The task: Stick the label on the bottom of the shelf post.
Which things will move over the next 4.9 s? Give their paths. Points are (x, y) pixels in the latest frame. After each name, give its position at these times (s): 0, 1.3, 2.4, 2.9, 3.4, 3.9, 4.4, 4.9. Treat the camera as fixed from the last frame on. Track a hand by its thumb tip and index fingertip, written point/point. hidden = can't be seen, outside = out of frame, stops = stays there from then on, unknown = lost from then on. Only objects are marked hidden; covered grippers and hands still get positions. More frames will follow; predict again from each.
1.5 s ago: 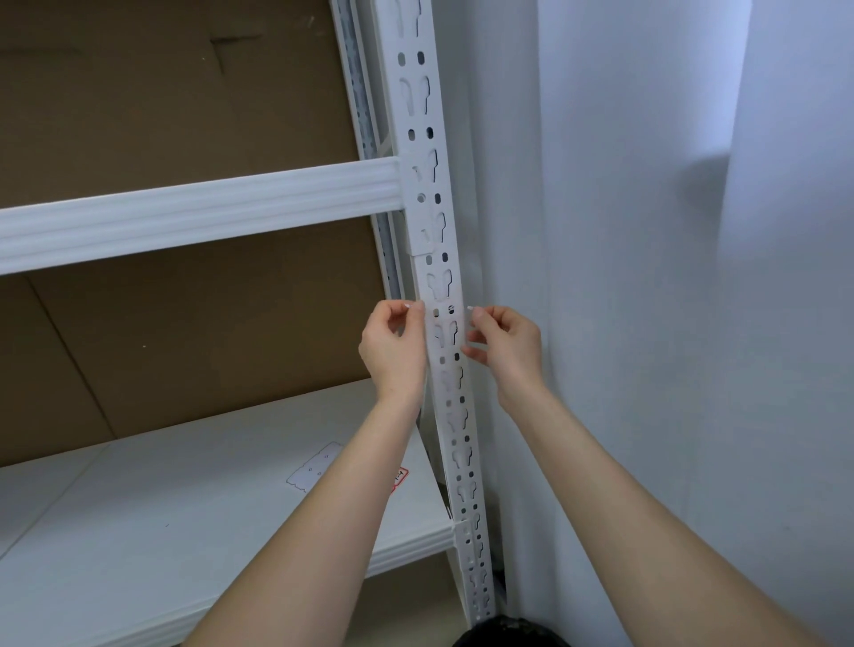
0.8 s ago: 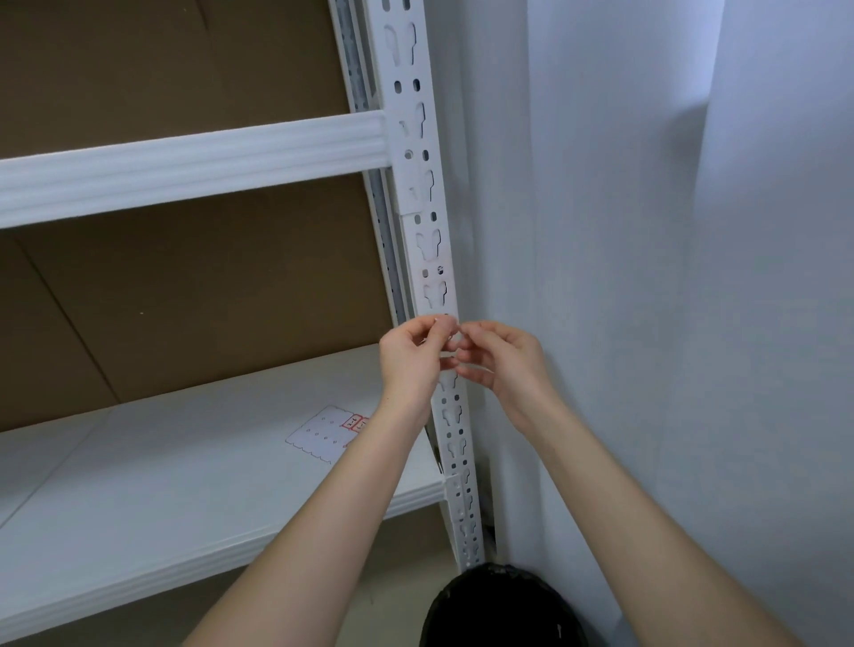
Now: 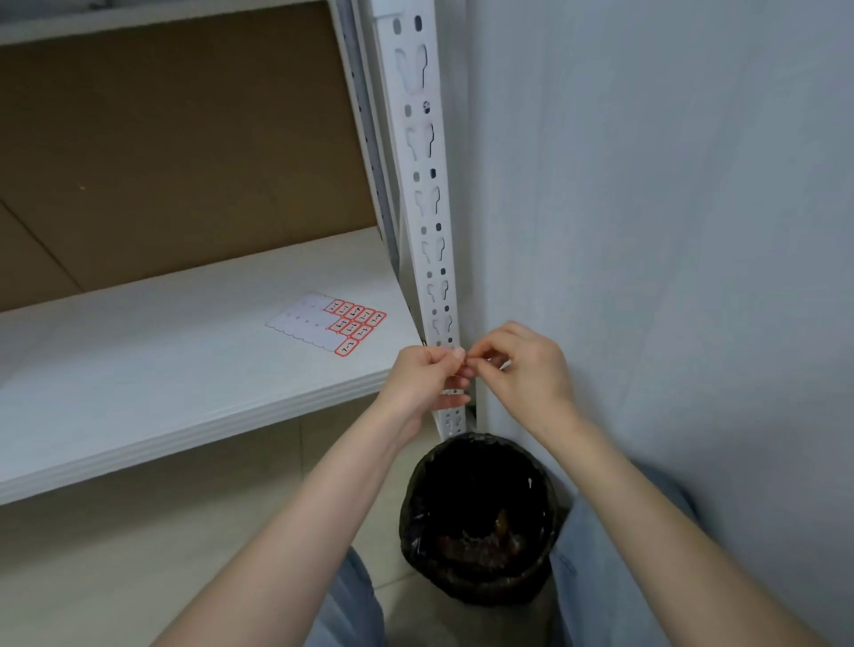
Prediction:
small white label scrap: (466, 355) (472, 414) (472, 436) (474, 440) (472, 441) (471, 439) hidden hidden
left hand: (462, 352)/(477, 368) (467, 413)/(470, 417) (461, 435)/(461, 431) (459, 446)/(462, 438) (455, 440)/(460, 437) (460, 429)/(463, 431) (457, 429)/(459, 431) (448, 408)/(461, 426)
right hand: (469, 363)/(468, 362) (474, 412)/(482, 424) (479, 431)/(485, 436) (485, 438)/(479, 432) (477, 441)/(480, 443) (477, 437)/(486, 444) (481, 445)/(487, 447) (479, 439)/(479, 448)

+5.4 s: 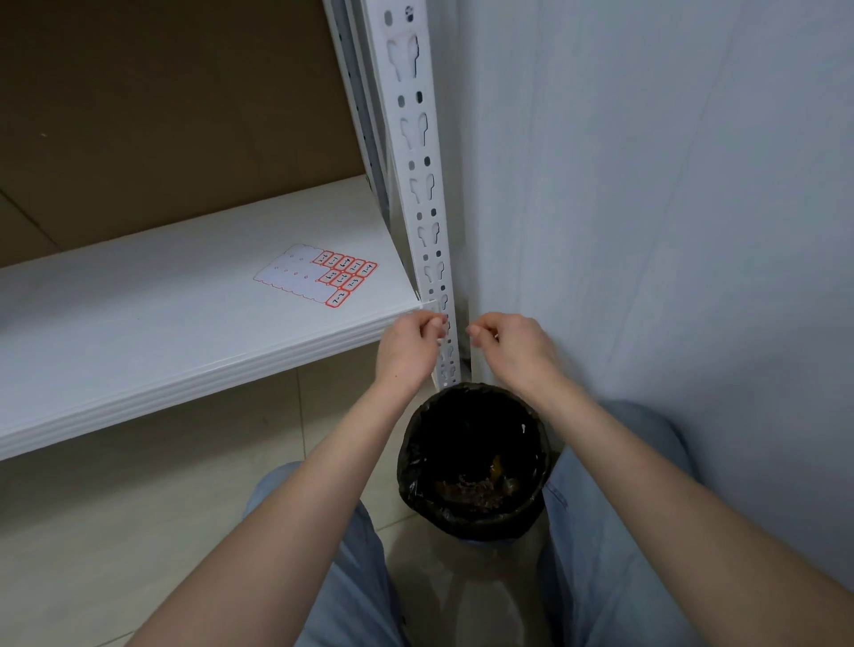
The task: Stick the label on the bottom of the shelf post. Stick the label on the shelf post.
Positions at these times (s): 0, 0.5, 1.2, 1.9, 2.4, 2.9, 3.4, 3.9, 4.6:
left hand: (437, 317)/(448, 319) (396, 78)/(381, 50) (380, 2)/outside (378, 5)/outside (380, 4)/outside (381, 4)/outside (381, 2)/outside (379, 4)/outside (379, 6)/outside
right hand: (472, 325)/(465, 333) (435, 87)/(441, 65) (423, 2)/(422, 4) (417, 22)/(420, 15) (417, 9)/(423, 18) (408, 27)/(422, 28) (401, 10)/(422, 25) (413, 15)/(422, 16) (419, 12)/(416, 16)

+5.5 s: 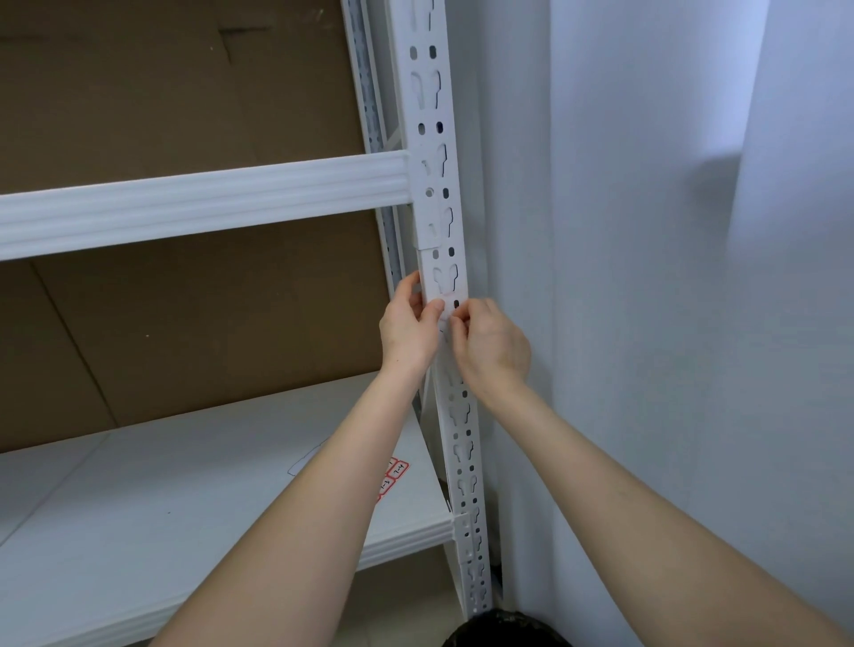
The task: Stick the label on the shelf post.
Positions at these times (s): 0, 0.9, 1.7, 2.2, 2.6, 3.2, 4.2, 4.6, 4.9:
small white label scrap: (450, 311) (450, 311) (450, 311) (456, 310) (453, 310) (467, 321) (458, 302) (468, 302) (458, 296)
left hand: (435, 301)/(423, 271) (436, 299)/(424, 269) (436, 300)/(422, 269) (436, 299)/(422, 269) (435, 301)/(423, 268) (436, 299)/(425, 269) (437, 299)/(424, 270) (444, 288)/(428, 272) (416, 299)/(428, 281)
right hand: (460, 311)/(459, 320) (458, 302)/(456, 309) (455, 306)/(463, 316) (459, 311)/(463, 315) (455, 312)/(463, 316) (474, 322)/(473, 313) (465, 303)/(465, 305) (475, 303)/(468, 308) (460, 294)/(469, 302)

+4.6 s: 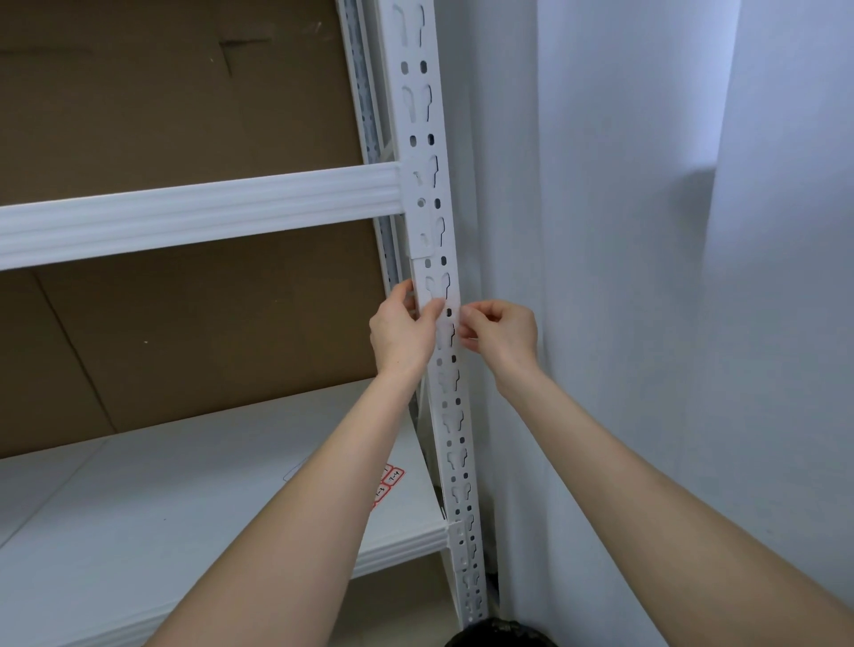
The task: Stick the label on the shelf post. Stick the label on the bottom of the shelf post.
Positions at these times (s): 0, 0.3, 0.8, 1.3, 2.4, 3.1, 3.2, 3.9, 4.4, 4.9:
small white label scrap: (460, 311) (450, 305) (462, 384) (502, 601) (499, 599) hidden hidden hidden hidden hidden
left hand: (437, 297)/(421, 281) (409, 308)/(421, 290) (430, 347)/(411, 332) (468, 543)/(466, 523) (499, 594)/(497, 604) (420, 303)/(398, 280) (423, 300)/(415, 271) (424, 302)/(426, 271) (422, 303)/(423, 271) (417, 309)/(422, 278)
right hand: (467, 312)/(460, 316) (453, 303)/(461, 310) (463, 387)/(463, 388) (507, 595)/(520, 603) (512, 603)/(499, 604) (459, 317)/(455, 310) (457, 326)/(449, 314) (453, 315)/(454, 316) (445, 302)/(453, 307) (442, 302)/(454, 306)

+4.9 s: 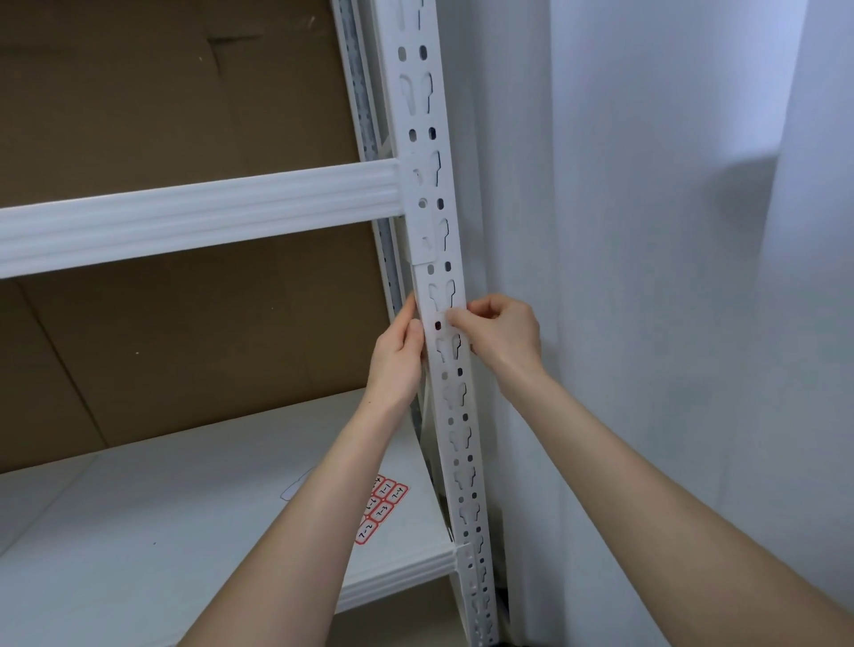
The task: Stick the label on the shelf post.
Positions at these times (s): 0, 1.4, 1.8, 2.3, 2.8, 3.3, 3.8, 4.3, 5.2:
left hand: (419, 319)/(424, 285) (429, 318)/(441, 309) (446, 296)/(444, 327) (445, 359)/(447, 315) (444, 357)/(439, 316) stops
right hand: (446, 311)/(460, 315) (451, 296)/(462, 323) (454, 293)/(461, 319) (439, 330)/(464, 338) (436, 310)/(464, 320) (437, 303)/(468, 322) (457, 309)/(460, 323) (458, 311)/(475, 323) (457, 323)/(472, 328)

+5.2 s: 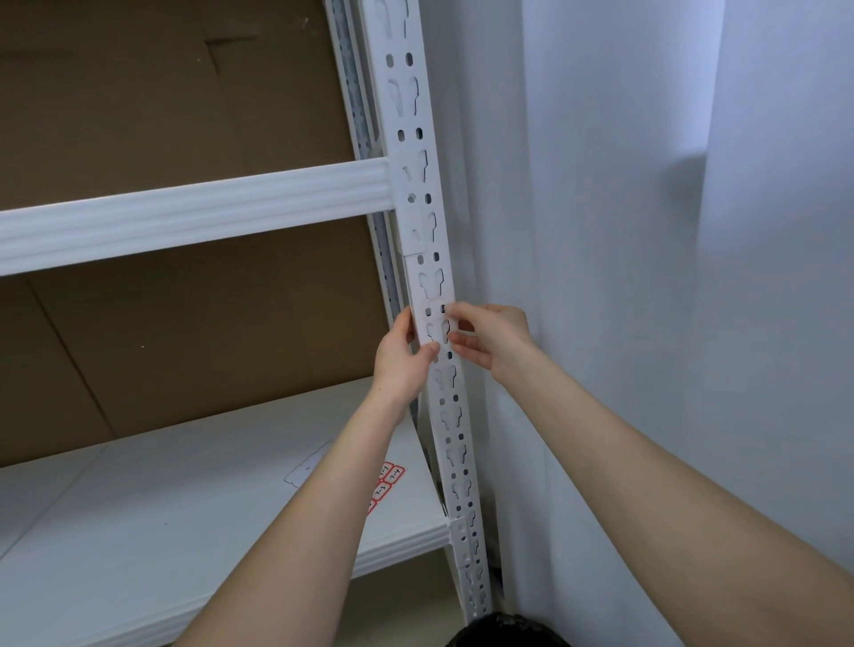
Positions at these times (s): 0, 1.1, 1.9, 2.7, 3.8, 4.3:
left hand: (433, 342)/(428, 302) (433, 342)/(426, 304) (433, 341)/(425, 305) (434, 340)/(425, 303) (434, 291)/(434, 315) (422, 317)/(439, 300)

